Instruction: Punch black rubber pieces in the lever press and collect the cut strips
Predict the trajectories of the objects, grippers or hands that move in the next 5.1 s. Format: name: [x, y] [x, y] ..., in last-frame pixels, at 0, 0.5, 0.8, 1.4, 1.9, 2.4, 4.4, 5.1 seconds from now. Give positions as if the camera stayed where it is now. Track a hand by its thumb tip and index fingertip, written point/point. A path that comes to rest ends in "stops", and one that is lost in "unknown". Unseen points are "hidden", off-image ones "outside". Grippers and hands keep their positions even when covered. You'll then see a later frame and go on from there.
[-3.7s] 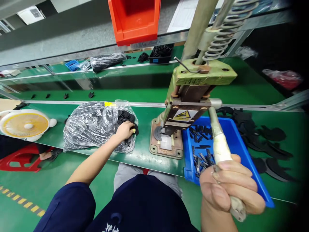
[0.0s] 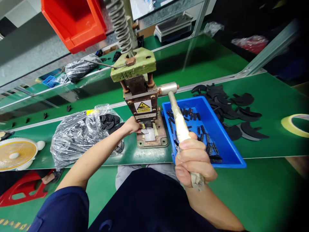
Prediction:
curved black rubber piece: [144, 131] [144, 131] [141, 130] [134, 127] [132, 141] [133, 148] hidden hidden
curved black rubber piece: [143, 126] [140, 126] [138, 126] [133, 125] [131, 139] [132, 146] hidden hidden
small black strip: hidden hidden hidden hidden [136, 149] [132, 156] hidden hidden

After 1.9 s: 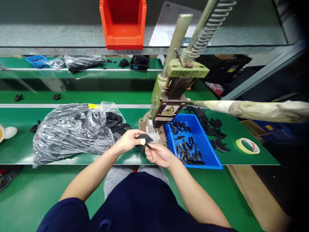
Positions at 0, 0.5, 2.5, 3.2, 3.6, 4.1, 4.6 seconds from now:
curved black rubber piece: [145, 139] [145, 145] hidden hidden hidden hidden hidden
curved black rubber piece: [144, 137] [144, 143] hidden hidden hidden hidden hidden
small black strip: [149, 146] [144, 152] hidden hidden hidden hidden hidden
small black strip: hidden hidden hidden [183, 140] [166, 154] [162, 160] [154, 141]
left hand: [147, 143]/[148, 136] [145, 148]/[149, 145] [99, 94]/[94, 93] [135, 128]/[132, 125] [165, 155]/[167, 154] [159, 160]/[160, 161] [150, 141]/[150, 142]
right hand: [147, 143]/[146, 150] [144, 152]/[143, 156] [173, 143]/[169, 145] [182, 142]/[182, 142] [166, 156]/[166, 155] [162, 161]/[162, 161] [163, 157]/[161, 152]

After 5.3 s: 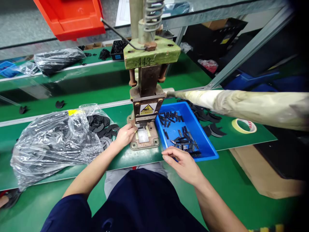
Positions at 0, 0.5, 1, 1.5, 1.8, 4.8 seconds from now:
tape-wrapped press lever: [241, 105] [250, 106] [180, 128] [180, 130] hidden [180, 129]
curved black rubber piece: hidden hidden hidden [116, 131] [115, 130] [134, 131]
left hand: [135, 131]/[139, 130] [133, 132]/[141, 130] [134, 133]/[141, 131] [110, 129]/[111, 128] [110, 131]/[112, 129] [124, 126]/[122, 124]

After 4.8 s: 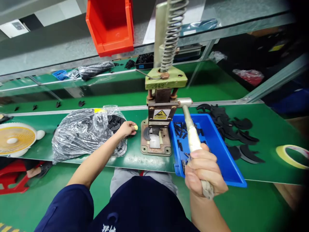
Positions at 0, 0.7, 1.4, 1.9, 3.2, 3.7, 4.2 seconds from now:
curved black rubber piece: [133, 128] [134, 133] [137, 159] [135, 138] hidden hidden [148, 132]
left hand: [138, 128]/[137, 126] [137, 133]/[134, 131] [136, 170]/[141, 167] [137, 142]/[135, 139] unknown

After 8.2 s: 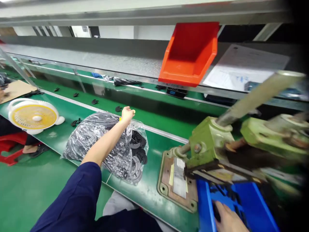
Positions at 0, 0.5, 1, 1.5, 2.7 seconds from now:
small black strip: hidden [211, 221] [193, 223] [186, 221] [180, 169]
left hand: [134, 111]/[130, 107] [187, 206]/[182, 196] outside/[188, 221] [182, 221]/[183, 216] [175, 172]/[178, 174]
right hand: [213, 212]/[211, 206] [209, 226]/[209, 208] [186, 227]/[191, 215] [191, 231]/[196, 224] outside/[238, 231]

